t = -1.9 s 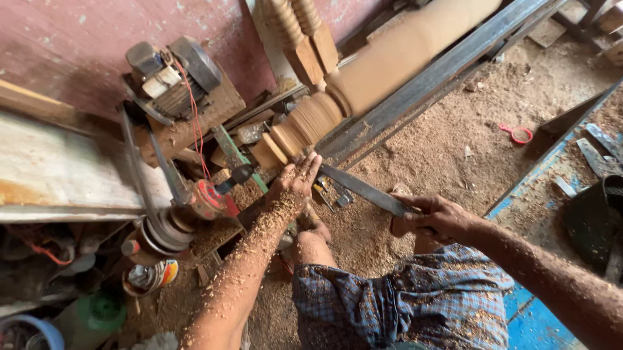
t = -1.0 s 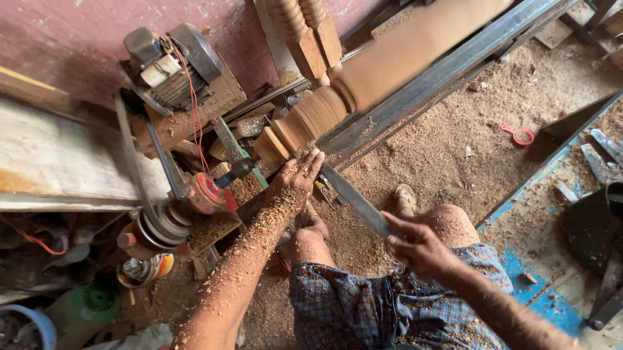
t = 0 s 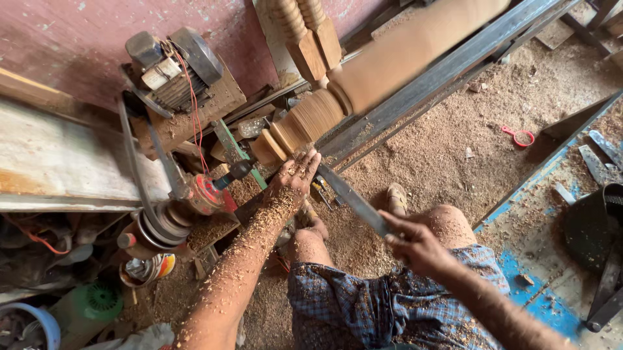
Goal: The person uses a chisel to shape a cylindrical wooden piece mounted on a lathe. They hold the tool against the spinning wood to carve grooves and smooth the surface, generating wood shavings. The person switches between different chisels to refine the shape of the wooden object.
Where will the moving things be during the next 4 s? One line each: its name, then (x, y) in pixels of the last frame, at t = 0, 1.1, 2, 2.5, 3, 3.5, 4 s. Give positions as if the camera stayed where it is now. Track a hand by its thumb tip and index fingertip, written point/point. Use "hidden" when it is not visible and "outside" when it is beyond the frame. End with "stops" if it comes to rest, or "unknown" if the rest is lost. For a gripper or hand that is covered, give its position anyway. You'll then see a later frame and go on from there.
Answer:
long flat steel chisel: (358, 204) (378, 183) (364, 220) (372, 212) (383, 199) (350, 218) (375, 193)
left hand: (314, 188)/(314, 155) (318, 173)/(323, 151) (337, 174)/(338, 146) (291, 161)/(321, 135) (284, 191)/(302, 153) (290, 206)/(299, 171) (304, 205)/(306, 167)
right hand: (389, 240)/(378, 218) (424, 213)/(407, 191) (372, 260)/(376, 230) (388, 252)/(388, 224) (415, 230)/(406, 206) (360, 262)/(365, 232) (414, 222)/(406, 200)

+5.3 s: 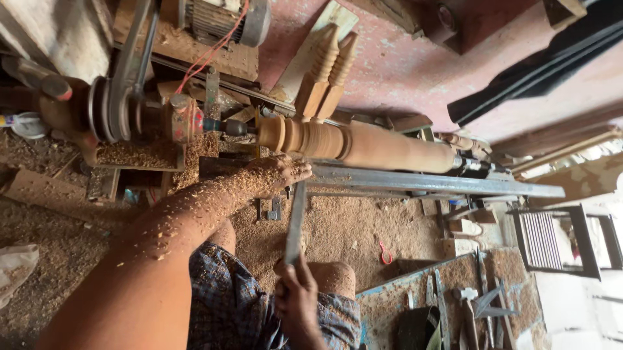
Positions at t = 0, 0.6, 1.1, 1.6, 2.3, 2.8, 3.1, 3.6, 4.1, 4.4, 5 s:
long flat steel chisel: (295, 228) (300, 232) (318, 231) (286, 229) (303, 233) (299, 230) (289, 227) (316, 239) (287, 233) (311, 231) (319, 225)
left hand: (294, 185)/(308, 167) (292, 191)/(312, 174) (293, 196)/(312, 174) (283, 208)/(310, 175) (291, 204)/(313, 181) (257, 183)/(299, 163) (272, 174)/(303, 164) (280, 206)/(301, 190) (284, 189)/(299, 177) (286, 191)/(300, 172) (286, 175)/(297, 177)
right hand: (287, 268)/(296, 247) (295, 275)/(303, 252) (327, 272)/(327, 253) (274, 268)/(289, 253) (292, 276)/(307, 253) (286, 269)/(295, 251) (269, 269)/(289, 251) (319, 281)/(321, 259) (281, 278)/(296, 254) (319, 274)/(321, 250) (336, 262)/(329, 240)

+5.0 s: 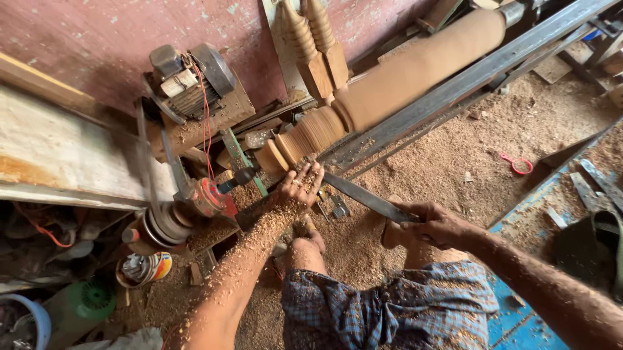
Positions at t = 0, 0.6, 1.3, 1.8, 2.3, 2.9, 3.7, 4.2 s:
long flat steel chisel: (370, 200) (352, 214) (364, 206) (353, 211) (334, 225) (365, 201) (330, 233) (361, 225)
left hand: (314, 172)/(322, 169) (310, 174)/(313, 166) (312, 171)/(317, 164) (318, 202)/(314, 164) (315, 180)/(317, 160) (312, 182)/(317, 160) (322, 195)/(328, 168) (331, 190)/(342, 171)
right hand: (406, 230)/(389, 209) (379, 252)/(372, 225) (402, 239)/(386, 216) (384, 249)/(375, 227) (340, 271)/(349, 243) (400, 237)/(387, 208) (331, 281)/(345, 250) (369, 272)/(375, 240)

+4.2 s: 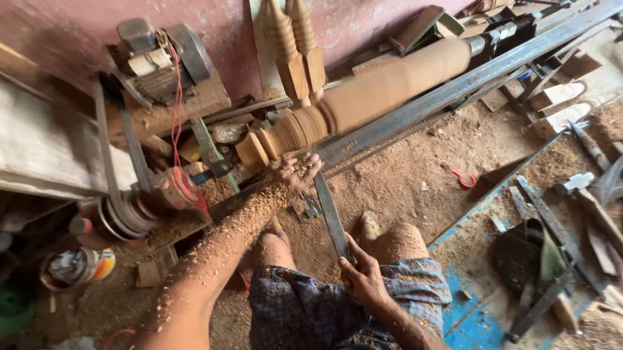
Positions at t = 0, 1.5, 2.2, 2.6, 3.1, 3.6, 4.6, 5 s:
long flat steel chisel: (333, 222) (319, 214) (325, 210) (316, 219) (328, 207) (325, 214) (346, 206) (336, 203)
left hand: (306, 190)/(316, 173) (272, 167)/(293, 146) (253, 175)/(283, 153) (256, 190)/(285, 155) (256, 183)/(289, 151) (253, 190)/(278, 165) (277, 155)/(310, 146) (283, 166)/(309, 148)
right hand: (341, 263)/(346, 235) (324, 256)/(332, 230) (345, 251)/(346, 226) (320, 259)/(327, 233) (349, 250)/(351, 226) (339, 256)/(342, 232) (365, 245)/(362, 222) (344, 247)/(347, 222)

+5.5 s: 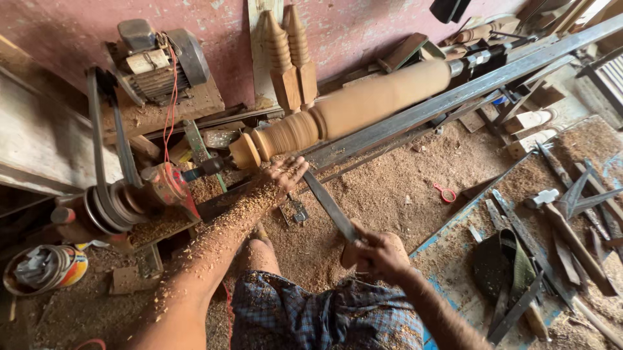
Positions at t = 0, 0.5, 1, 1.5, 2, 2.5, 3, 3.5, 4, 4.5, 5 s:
long flat steel chisel: (331, 209) (309, 214) (317, 216) (311, 210) (309, 225) (327, 202) (304, 223) (323, 201) (298, 214) (312, 212) (310, 213)
left hand: (292, 183)/(296, 153) (298, 189)/(301, 164) (253, 182)/(272, 157) (258, 184)/(282, 152) (248, 191)/(277, 164) (293, 189)/(298, 165) (292, 184)/(300, 164) (257, 161)/(278, 150) (289, 183)/(289, 158) (282, 178)/(289, 157) (281, 182)/(289, 160)
right hand: (358, 246)/(352, 226) (319, 257)/(324, 233) (335, 255)/(334, 232) (327, 253)/(328, 230) (323, 266)/(327, 241) (354, 237)/(347, 221) (304, 264)/(314, 238) (349, 236)/(344, 216) (301, 259)/(309, 234) (326, 252)/(323, 236) (327, 252)/(324, 230)

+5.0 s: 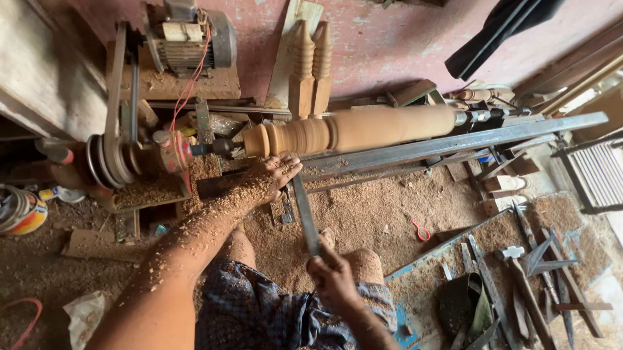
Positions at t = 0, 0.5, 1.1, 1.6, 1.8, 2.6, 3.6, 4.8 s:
long flat steel chisel: (306, 218) (296, 225) (259, 237) (304, 216) (317, 219) (307, 226) (326, 226) (310, 218)
left hand: (284, 181)/(298, 162) (282, 190)/(301, 168) (282, 204)/(299, 187) (295, 187)/(307, 171) (288, 187)/(301, 170) (280, 190)/(298, 173) (294, 190)/(307, 175) (274, 183)/(293, 168)
right hand: (315, 258)/(316, 237) (297, 269)/(308, 246) (328, 254)/(326, 232) (333, 269)/(332, 245) (341, 264)/(335, 242) (323, 276)/(327, 250) (344, 267)/(342, 249) (326, 258)/(322, 241)

